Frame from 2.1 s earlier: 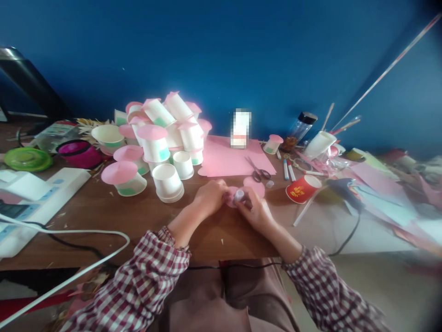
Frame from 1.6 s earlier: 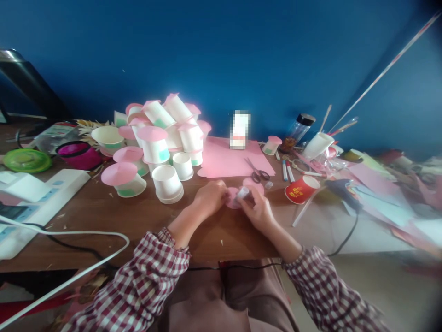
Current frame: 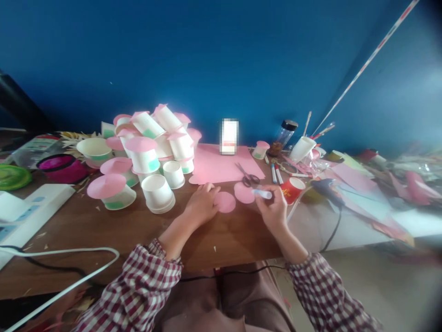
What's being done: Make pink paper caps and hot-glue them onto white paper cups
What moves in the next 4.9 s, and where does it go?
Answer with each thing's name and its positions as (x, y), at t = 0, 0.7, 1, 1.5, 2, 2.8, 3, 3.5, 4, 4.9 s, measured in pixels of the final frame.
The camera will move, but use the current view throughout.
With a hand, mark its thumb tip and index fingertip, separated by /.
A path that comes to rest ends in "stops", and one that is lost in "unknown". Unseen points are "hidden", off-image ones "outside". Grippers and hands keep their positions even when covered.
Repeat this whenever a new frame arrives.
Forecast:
white glue stick: (262, 194) (258, 204) (265, 205) stops
slit pink paper circle: (224, 202) (223, 200) (227, 198) (226, 189) stops
left hand: (220, 204)/(221, 190) (219, 200)/(226, 192) (225, 199)/(222, 183) (225, 194)/(224, 194) (228, 195)/(226, 192) (233, 195)/(228, 191) (232, 195)/(227, 191) (230, 193)/(222, 184) (228, 192)/(218, 179) (231, 194)/(217, 178)
right hand: (257, 195)/(263, 192) (254, 204)/(252, 200) (236, 199)/(236, 199) (232, 194)/(233, 195) (233, 192)/(236, 195) (232, 192)/(235, 197) (232, 192)/(234, 197) (232, 193)/(232, 199) (230, 196)/(232, 203) (230, 196)/(230, 202)

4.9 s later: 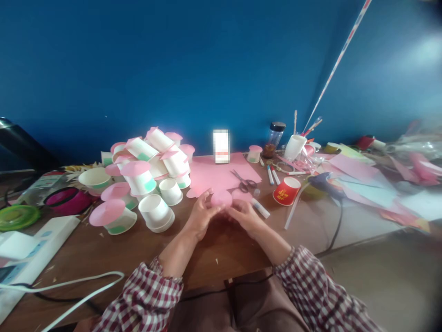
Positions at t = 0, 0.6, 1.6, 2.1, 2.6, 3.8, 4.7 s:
white glue stick: (261, 209) (261, 209) hidden hidden hidden (262, 208) (224, 227)
slit pink paper circle: (222, 200) (223, 200) (223, 185) hidden hidden hidden hidden
slit pink paper circle: hidden hidden hidden (207, 188) (208, 186) (212, 222) (210, 224)
left hand: (225, 204)/(213, 189) (228, 207)/(214, 190) (224, 208)/(225, 206) (218, 206)/(219, 207) (218, 206)/(220, 206) (207, 213)/(205, 210) (218, 214)/(225, 216)
right hand: (225, 206)/(226, 211) (228, 203)/(230, 206) (222, 188)/(221, 184) (213, 189)/(211, 186) (213, 184)/(214, 183) (263, 211)/(263, 204) (245, 236)/(239, 239)

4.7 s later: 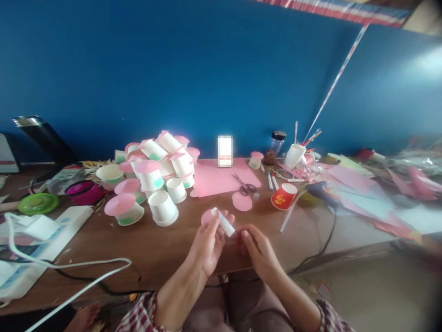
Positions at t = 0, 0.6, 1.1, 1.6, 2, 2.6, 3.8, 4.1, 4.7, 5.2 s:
white glue stick: (224, 222) (228, 229) (233, 242) (232, 246) (233, 246) (233, 246) (242, 240) stops
left hand: (219, 211)/(225, 214) (224, 216)/(229, 218) (231, 232)/(239, 238) (235, 244)/(242, 245) (233, 251)/(234, 241) (237, 251)/(235, 240) (237, 249)/(243, 260) (238, 246)/(243, 260) (239, 251)/(246, 263) (236, 250)/(240, 253)
right hand: (242, 233)/(236, 236) (235, 239)/(234, 249) (236, 258)/(228, 259) (237, 263)/(230, 245) (246, 250)/(240, 244) (240, 245)/(239, 241) (250, 226)/(240, 229) (248, 227)/(238, 229) (249, 222)/(238, 230) (246, 226)/(238, 228)

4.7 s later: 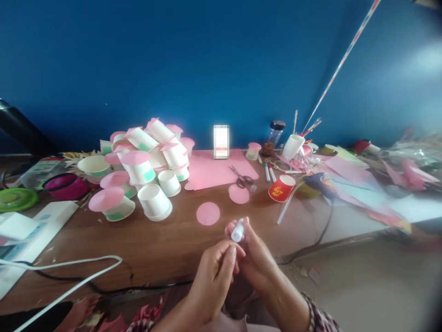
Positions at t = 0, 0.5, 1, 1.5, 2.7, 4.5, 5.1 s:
white glue stick: (238, 231) (238, 232) (238, 238) (234, 249) (222, 237) (227, 259) (227, 249)
left hand: (236, 246)/(243, 258) (233, 245)/(237, 247) (229, 247)/(233, 243) (232, 250)/(242, 237) (217, 228)/(222, 222) (229, 244)/(236, 266) (230, 241)/(235, 247)
right hand: (246, 216)/(235, 223) (243, 220)/(234, 222) (236, 235)/(230, 230) (238, 242)/(230, 264) (224, 248)/(218, 239) unknown

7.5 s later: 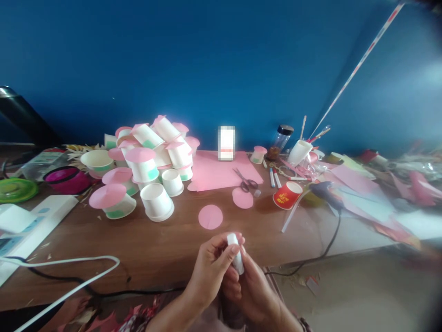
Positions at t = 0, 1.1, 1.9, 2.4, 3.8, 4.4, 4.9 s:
white glue stick: (235, 254) (247, 224) (235, 210) (224, 215) (224, 214) (229, 210) (223, 216)
left hand: (239, 243)/(240, 236) (201, 224)/(210, 220) (211, 213)/(216, 217) (213, 214)/(217, 218) stops
right hand: (242, 243)/(234, 274) (252, 223)/(250, 219) (233, 212)/(232, 208) (223, 219)/(222, 217) (216, 220)/(225, 221) (227, 214)/(223, 208) (222, 221)/(217, 215)

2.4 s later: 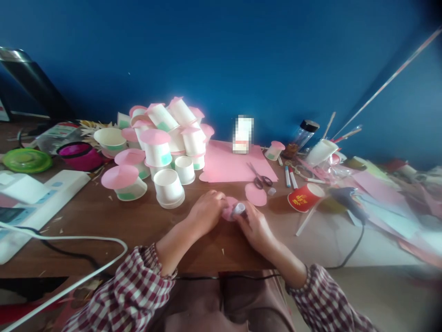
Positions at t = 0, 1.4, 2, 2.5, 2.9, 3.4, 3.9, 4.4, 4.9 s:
white glue stick: (238, 210) (238, 209) (244, 205) (237, 211) (250, 204) (238, 211) (240, 210) (243, 207) (248, 204)
right hand: (237, 214)/(236, 212) (229, 214)/(239, 217) (242, 209)/(238, 202) (236, 216)/(231, 209) (245, 208)/(242, 201) (235, 215)/(234, 212) (238, 214)/(235, 210) (239, 212)/(237, 208) (244, 210)/(243, 204)

